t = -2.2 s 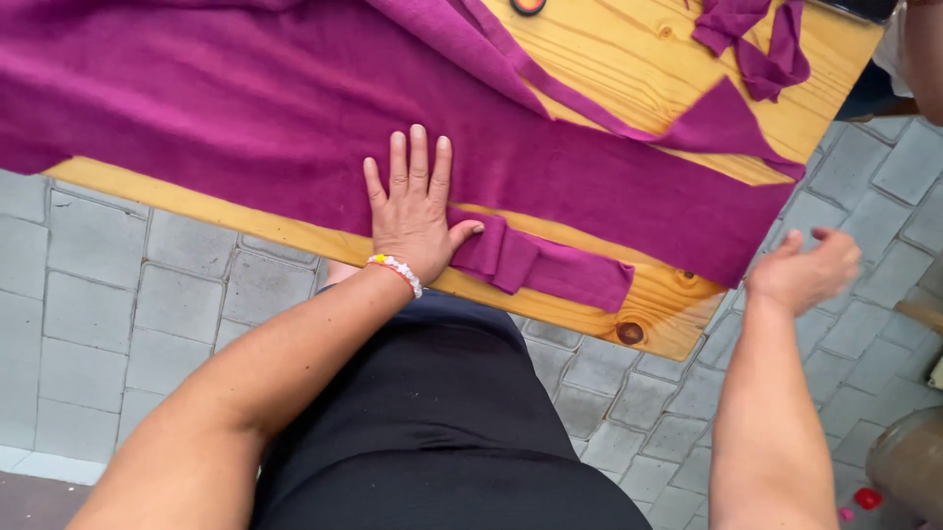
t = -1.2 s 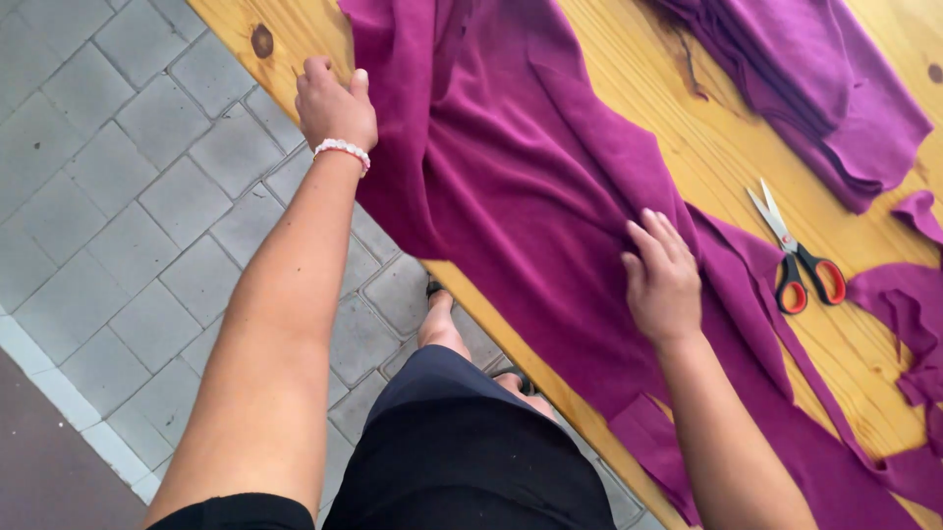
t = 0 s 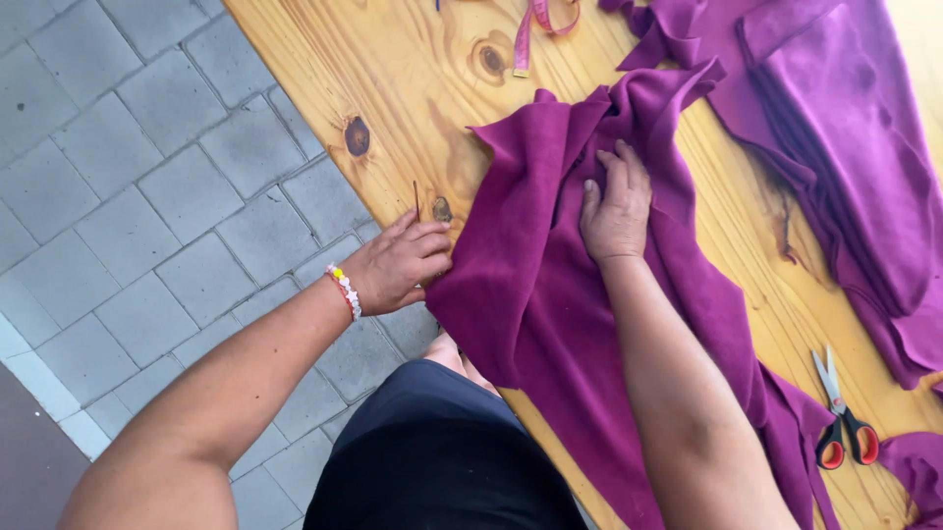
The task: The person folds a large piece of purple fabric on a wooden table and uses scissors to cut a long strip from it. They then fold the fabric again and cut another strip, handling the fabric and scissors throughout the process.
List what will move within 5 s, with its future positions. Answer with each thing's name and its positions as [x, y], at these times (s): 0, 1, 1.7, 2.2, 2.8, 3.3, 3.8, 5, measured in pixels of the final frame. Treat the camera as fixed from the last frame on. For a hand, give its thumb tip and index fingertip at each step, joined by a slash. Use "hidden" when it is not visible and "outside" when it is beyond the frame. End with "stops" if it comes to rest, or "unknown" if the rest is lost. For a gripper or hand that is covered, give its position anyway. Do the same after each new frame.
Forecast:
large purple fabric: [604, 294] [630, 305] [566, 211] [549, 214] [547, 216] [592, 269] [544, 253] [657, 377]
thin-framed eyeglasses: [418, 209] outside hidden hidden hidden hidden hidden hidden
left hand: [426, 299]/[444, 266] outside [335, 112]/[327, 100] [511, 149]/[544, 76] [458, 139]/[469, 65] unknown
right hand: [589, 184]/[599, 155] [600, 167]/[620, 147] unknown

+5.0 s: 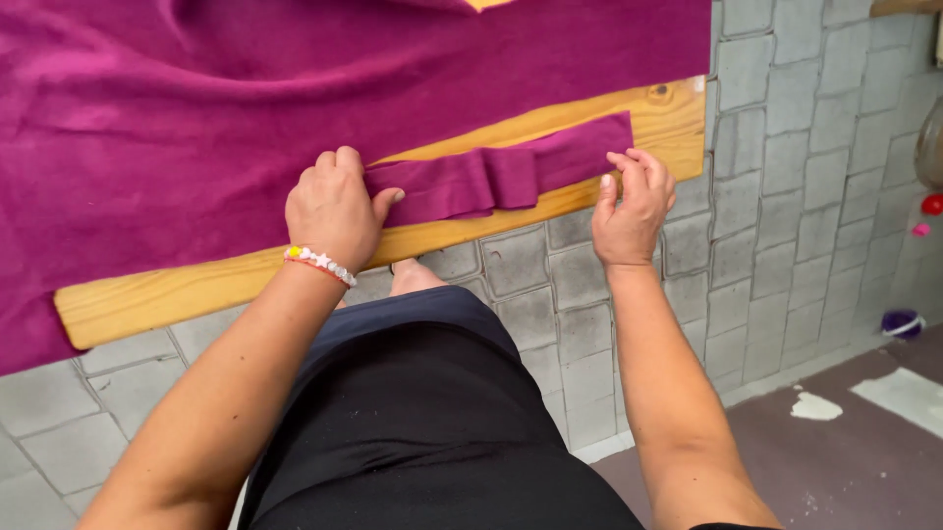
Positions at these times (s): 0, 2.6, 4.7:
large purple fabric: [192, 132] [93, 158] [93, 158]
long purple fabric strip: [498, 177] outside outside
left hand: [389, 198]/[352, 179] outside outside
right hand: [606, 176]/[606, 161] [348, 229]/[352, 227] [357, 203]/[369, 166]

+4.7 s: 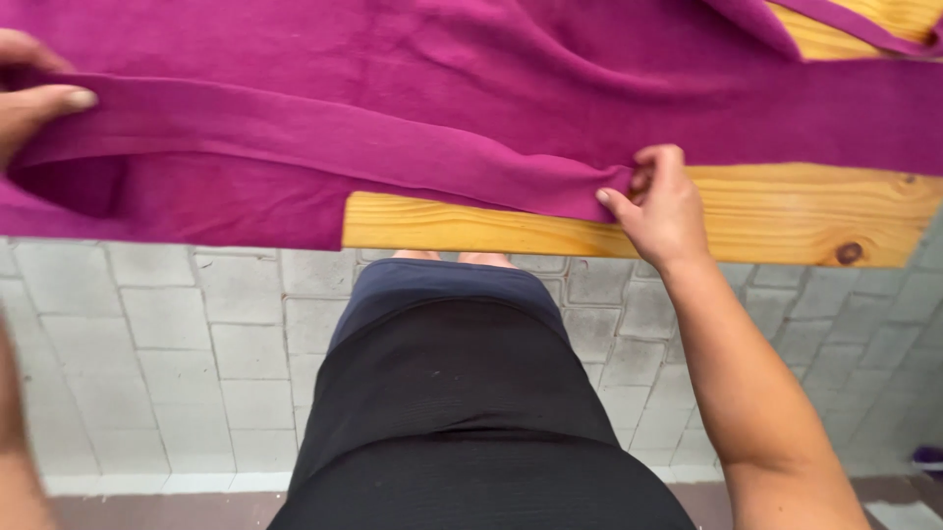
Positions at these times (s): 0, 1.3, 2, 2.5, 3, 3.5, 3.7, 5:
long purple fabric strip: [295, 130] [309, 152] [313, 148] [331, 150] [301, 142] [302, 143] [282, 154] [127, 128]
left hand: [110, 96]/[89, 82] [115, 124]/[101, 114] unknown
right hand: [607, 192]/[640, 163] [620, 200]/[651, 183] [628, 181]/[645, 186] [606, 190]/[619, 165] [524, 258]/[576, 169] [538, 278]/[568, 186] [540, 288]/[555, 193] [374, 197]/[372, 133]

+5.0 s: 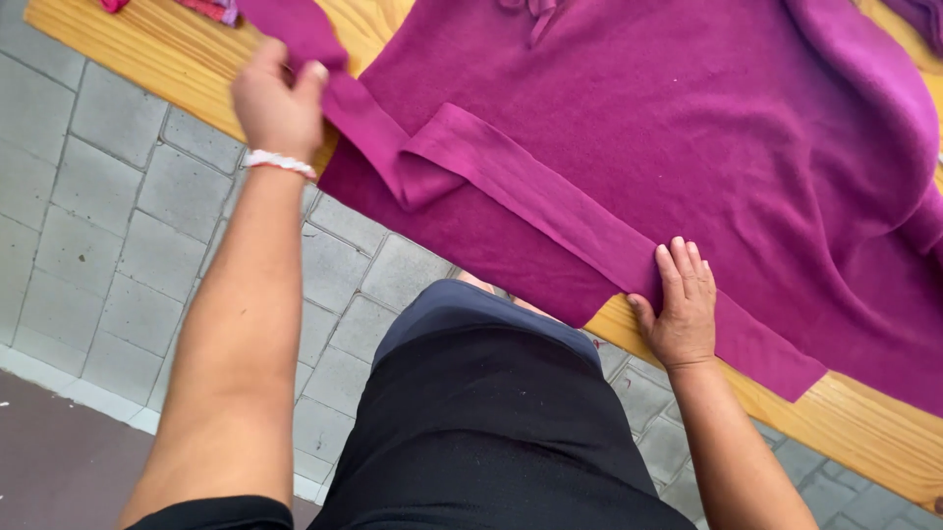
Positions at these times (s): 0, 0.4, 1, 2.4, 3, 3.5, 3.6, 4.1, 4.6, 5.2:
long purple fabric strip: [494, 165] [478, 157] [512, 176] [530, 198] [504, 185] [505, 184] [505, 182] [510, 180] [603, 233] [659, 266]
right hand: [630, 294]/[662, 250] [621, 295]/[655, 250] [621, 296]/[655, 253] [648, 298]/[650, 301] [645, 303]/[650, 301] [590, 326]/[633, 252] [591, 326]/[630, 253] [585, 329]/[626, 253] [606, 345]/[659, 273] [745, 426]/[813, 368]

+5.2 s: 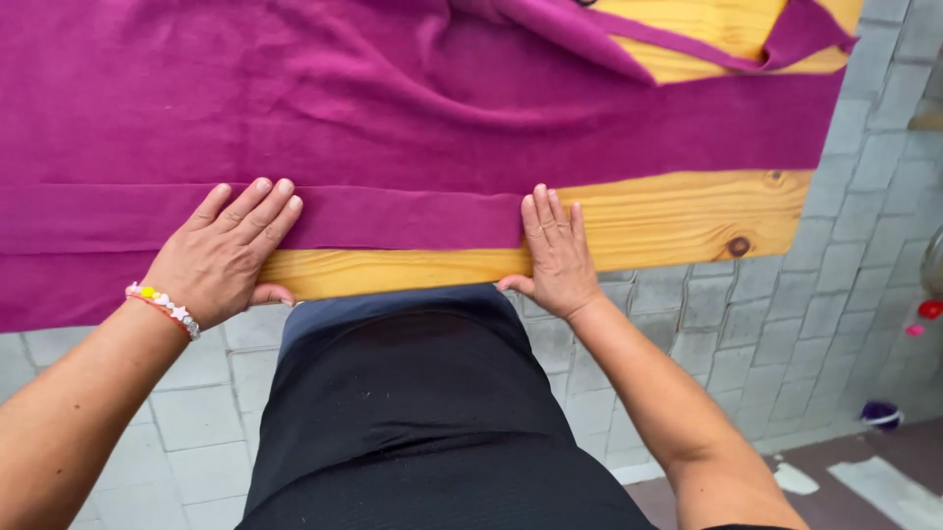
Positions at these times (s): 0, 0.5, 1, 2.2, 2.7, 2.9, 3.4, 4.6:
long purple fabric strip: [162, 218] [417, 228] stops
black and red scissors: outside outside outside [581, 337] [545, 297] [538, 293] [531, 298] [521, 296]
left hand: [297, 305]/[300, 203] [481, 304]/[501, 210] [504, 309]/[525, 221] [566, 260]/[529, 211] [567, 256]/[525, 207] stops
right hand: [495, 294]/[521, 202] [643, 9]/outside outside [670, 211]/[671, 209] [608, 221]/[608, 211] [600, 217]/[603, 208] [598, 211]/[600, 206] [590, 209]/[604, 196]

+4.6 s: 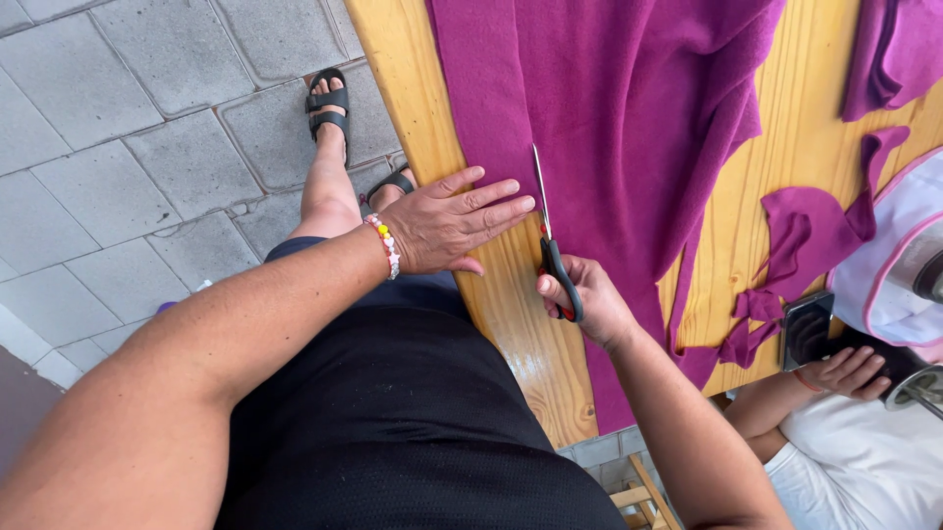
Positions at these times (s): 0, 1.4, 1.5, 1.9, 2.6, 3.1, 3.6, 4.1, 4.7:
black and red scissors: [548, 238] [550, 207] [549, 201] [549, 193] [544, 173] [544, 160] [542, 142] [539, 123] [539, 95]
right hand: [532, 282]/[544, 290] [531, 251]/[541, 264] [532, 246]/[540, 259] [529, 238]/[541, 253] [528, 217]/[540, 237] [525, 202]/[536, 225] [522, 185]/[534, 210] [522, 165]/[530, 196] [523, 134]/[530, 174]

